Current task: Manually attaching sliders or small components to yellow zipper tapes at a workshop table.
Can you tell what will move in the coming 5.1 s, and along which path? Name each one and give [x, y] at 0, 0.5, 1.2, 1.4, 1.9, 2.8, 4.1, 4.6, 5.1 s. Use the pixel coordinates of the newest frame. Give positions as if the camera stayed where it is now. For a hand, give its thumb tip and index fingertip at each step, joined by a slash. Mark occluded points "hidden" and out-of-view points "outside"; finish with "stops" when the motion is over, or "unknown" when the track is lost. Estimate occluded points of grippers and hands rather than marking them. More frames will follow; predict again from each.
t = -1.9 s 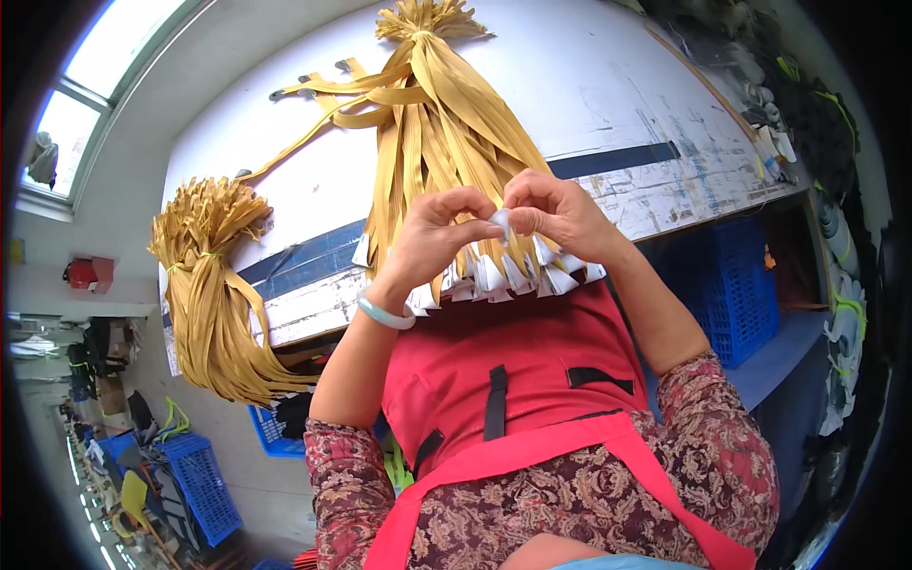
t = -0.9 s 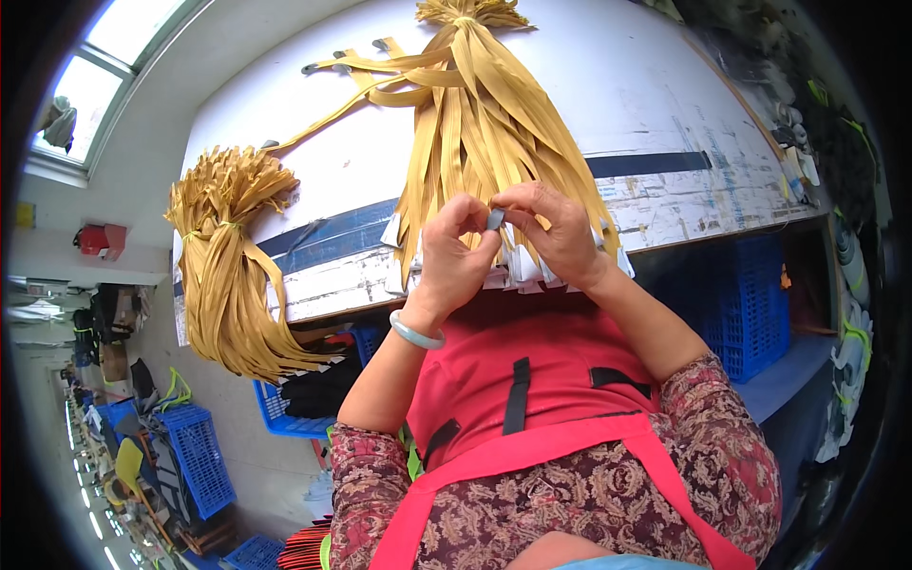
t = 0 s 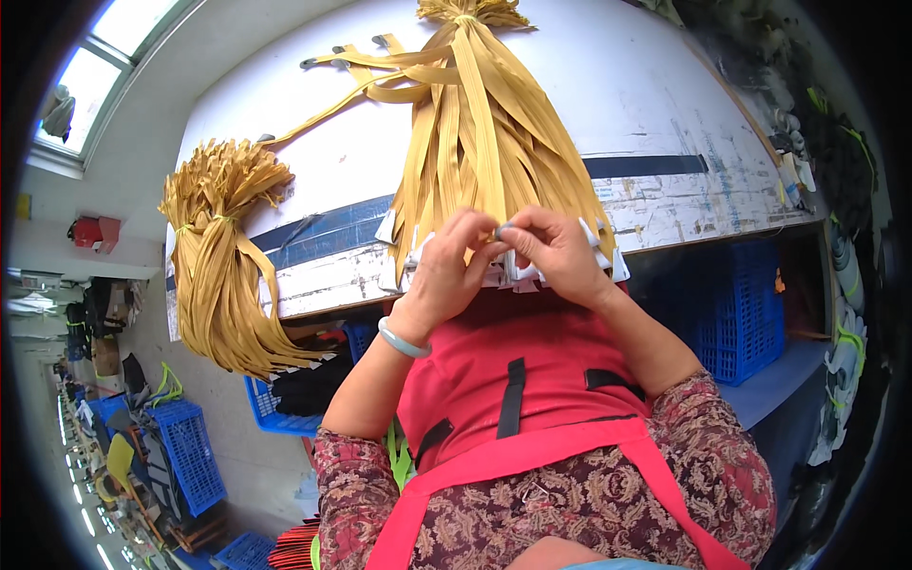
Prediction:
yellow zipper tape with grey end tab: [482, 121] [383, 78] [376, 63] [376, 63] [376, 63] [376, 63] hidden hidden hidden
yellow zipper tape with grey end tab: hidden hidden [508, 123] [497, 116] [490, 125] [496, 120] [371, 68] stops
yellow zipper tape with grey end tab: hidden hidden hidden hidden hidden hidden hidden [511, 141] [495, 154]
left hand: [496, 240]/[492, 233] [236, 168]/[244, 153] [554, 250]/[569, 221] [548, 254]/[560, 234] [505, 255]/[501, 242] [489, 232]/[485, 211] [532, 247]/[542, 231] [527, 254]/[526, 246] [495, 268]/[503, 265]
right hand: [506, 235]/[506, 242] [575, 219]/[572, 222] [570, 199]/[573, 202] [548, 206]/[547, 209] [516, 236]/[515, 230] [513, 218]/[512, 213] [580, 246]/[584, 244] [555, 252]/[557, 252] [516, 278]/[515, 268]

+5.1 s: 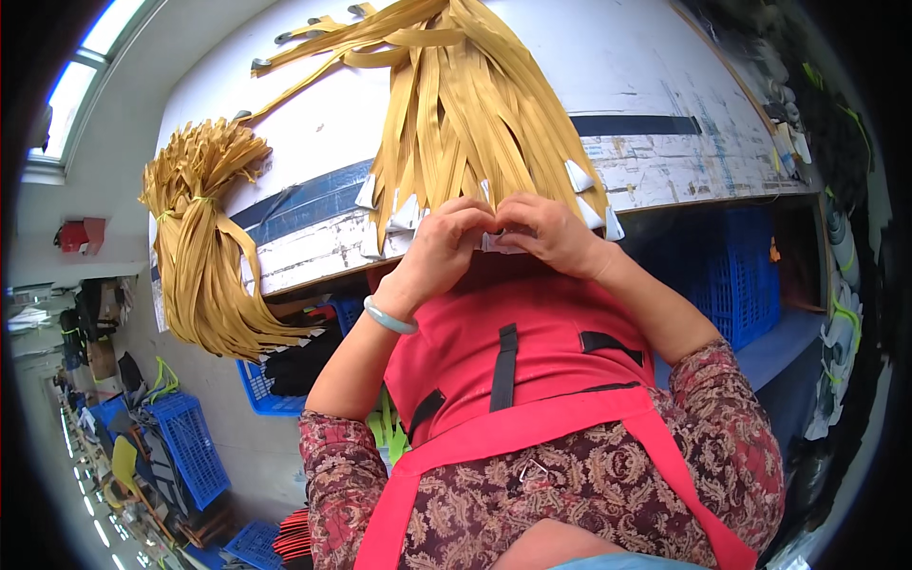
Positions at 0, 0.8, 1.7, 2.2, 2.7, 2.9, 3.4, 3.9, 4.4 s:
yellow zipper tape with grey end tab: [477, 114] [472, 88] [454, 98] [456, 106] [378, 31] [381, 33] hidden hidden hidden
yellow zipper tape with grey end tab: hidden hidden hidden hidden hidden hidden [494, 121] [490, 121] [463, 91]
left hand: [481, 230]/[490, 227] [479, 211]/[477, 202] [467, 212]/[454, 210] [456, 233]/[456, 233] [270, 153]/[275, 143] [413, 222]/[418, 212] [462, 242]/[470, 232] [507, 242]/[505, 234] [464, 216]/[459, 206]
right hand: [504, 240]/[502, 229] [493, 209]/[489, 201] [478, 193]/[485, 197] [487, 212]/[489, 222] [548, 197]/[545, 200] [510, 212]/[510, 206] [529, 226]/[539, 218] [542, 225]/[535, 207] [480, 222]/[477, 199]

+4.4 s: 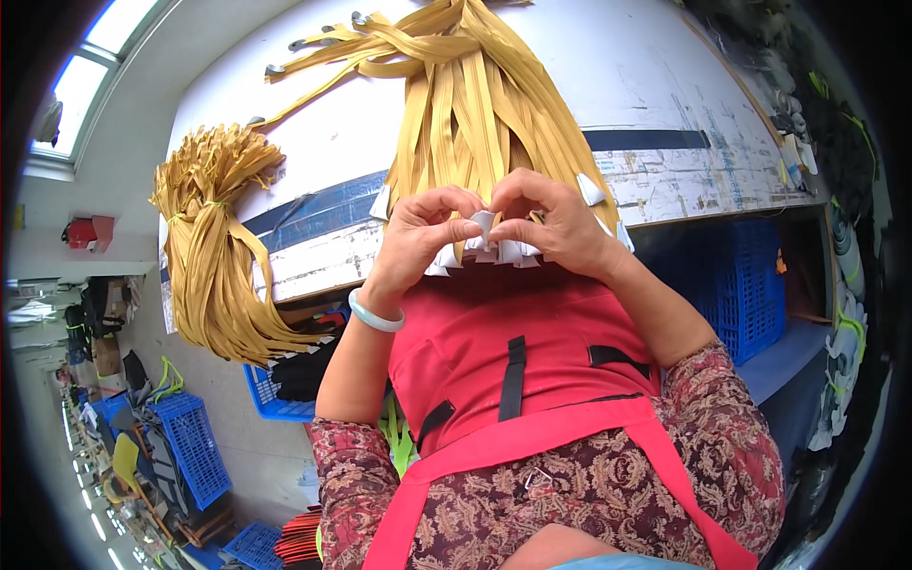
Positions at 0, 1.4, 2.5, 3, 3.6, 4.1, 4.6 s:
yellow zipper tape with grey end tab: [482, 107] [460, 114] [406, 34] hidden hidden hidden hidden
yellow zipper tape with grey end tab: hidden hidden [482, 93] [471, 78] [478, 84] [434, 77] hidden
left hand: [480, 230]/[476, 221] [488, 245]/[471, 248] [507, 195]/[504, 186] [488, 174]/[485, 166] [471, 181]/[469, 181] [342, 176]/[347, 168] [470, 251]/[489, 235]
right hand: [496, 237]/[493, 214] [508, 223]/[514, 227] [524, 195]/[521, 182] [499, 172]/[511, 168] [511, 150]/[508, 154] [561, 179]/[562, 191] [502, 234]/[505, 229]

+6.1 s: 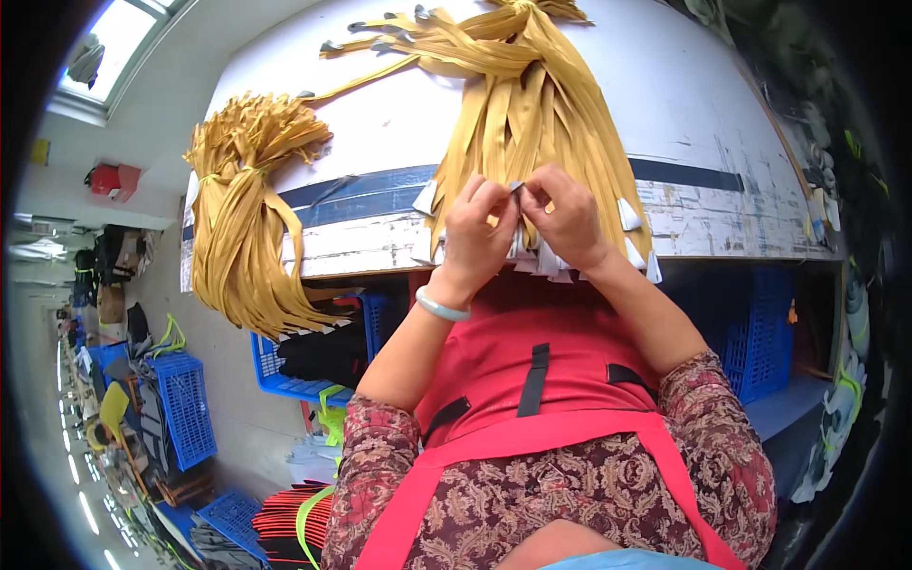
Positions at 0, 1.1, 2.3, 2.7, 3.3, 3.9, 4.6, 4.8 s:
yellow zipper tape with grey end tab: hidden hidden [535, 135] [531, 110] [524, 101] [528, 110] [454, 70] [467, 85]
left hand: [514, 199]/[513, 195] [479, 266]/[497, 256] [536, 235]/[540, 228] [518, 195]/[517, 191] [521, 177]/[515, 172] [510, 192]/[520, 179] [344, 136]/[326, 119] [477, 219]/[488, 208]
right hand: [525, 192]/[534, 193] [554, 234]/[555, 240] [561, 220]/[557, 218] [541, 200]/[536, 192] [528, 175]/[530, 172] [537, 185]/[531, 183] [570, 203]/[569, 212] [566, 215]/[569, 214]

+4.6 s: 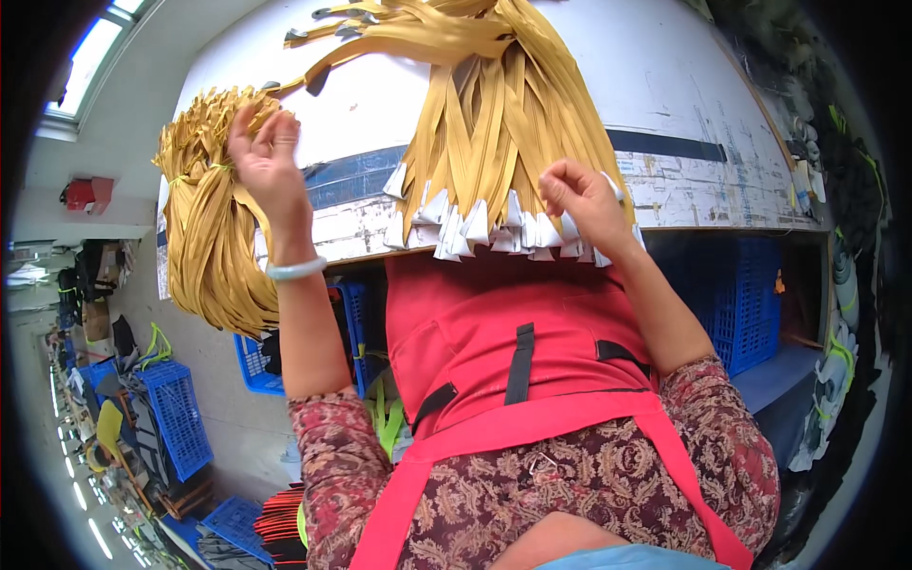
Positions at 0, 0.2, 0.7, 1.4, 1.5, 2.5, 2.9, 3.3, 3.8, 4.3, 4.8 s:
yellow zipper tape with grey end tab: [413, 47] [427, 61] [427, 61] [427, 61] [427, 61] [427, 61] [427, 61] [427, 61] hidden hidden hidden
yellow zipper tape with grey end tab: hidden hidden hidden [483, 112] [491, 102] [502, 101] [499, 95] [500, 103] [399, 58] [429, 64] [429, 64]
left hand: [302, 124]/[283, 110] [446, 199]/[456, 187] [464, 229]/[461, 203] [446, 222]/[449, 212] [462, 232]/[465, 223] [471, 216]/[469, 200] [481, 195]/[476, 180] [473, 207]/[471, 201] [241, 144]/[246, 138] [480, 222]/[494, 212] [542, 226]/[553, 202]
right hand: [543, 176]/[543, 186] [540, 189]/[543, 189] [520, 206]/[521, 202] [468, 235]/[461, 223] [479, 205]/[480, 197] [486, 211]/[486, 204] [493, 175]/[496, 173] [498, 191]/[497, 196] [539, 179]/[533, 190] [572, 208]/[567, 194] [567, 225]/[572, 217]

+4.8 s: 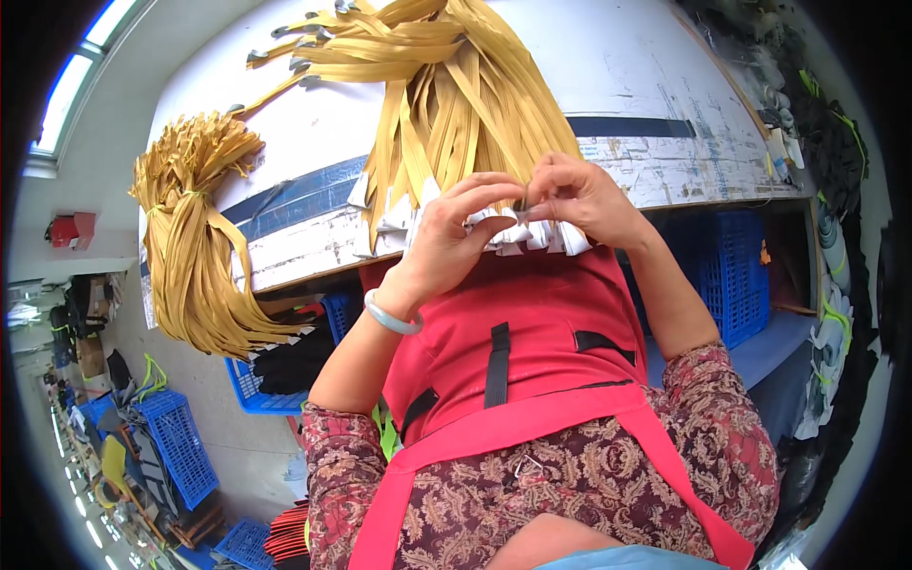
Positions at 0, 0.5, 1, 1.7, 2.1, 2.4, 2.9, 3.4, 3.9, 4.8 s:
yellow zipper tape with grey end tab: [484, 114] [460, 101] [462, 96] [436, 110] [378, 57] [378, 57] hidden hidden hidden hidden
yellow zipper tape with grey end tab: hidden hidden hidden hidden hidden [446, 125] [452, 98] stops
left hand: [505, 219]/[514, 194] [472, 203]/[469, 188] [463, 189]/[455, 167] [441, 215]/[430, 218] [415, 223]/[430, 201] [431, 232]/[436, 228] [437, 203]/[432, 194] [449, 208]/[446, 194] [415, 173]/[416, 168] [438, 196]/[431, 178]
right hand: [532, 216]/[536, 207] [486, 188]/[483, 185] [471, 166]/[474, 158] [506, 170]/[510, 179] [512, 195]/[509, 196] [478, 212]/[474, 209] [458, 194]/[453, 181] [459, 196]/[460, 192] [450, 187]/[454, 185] [451, 186]/[440, 178]

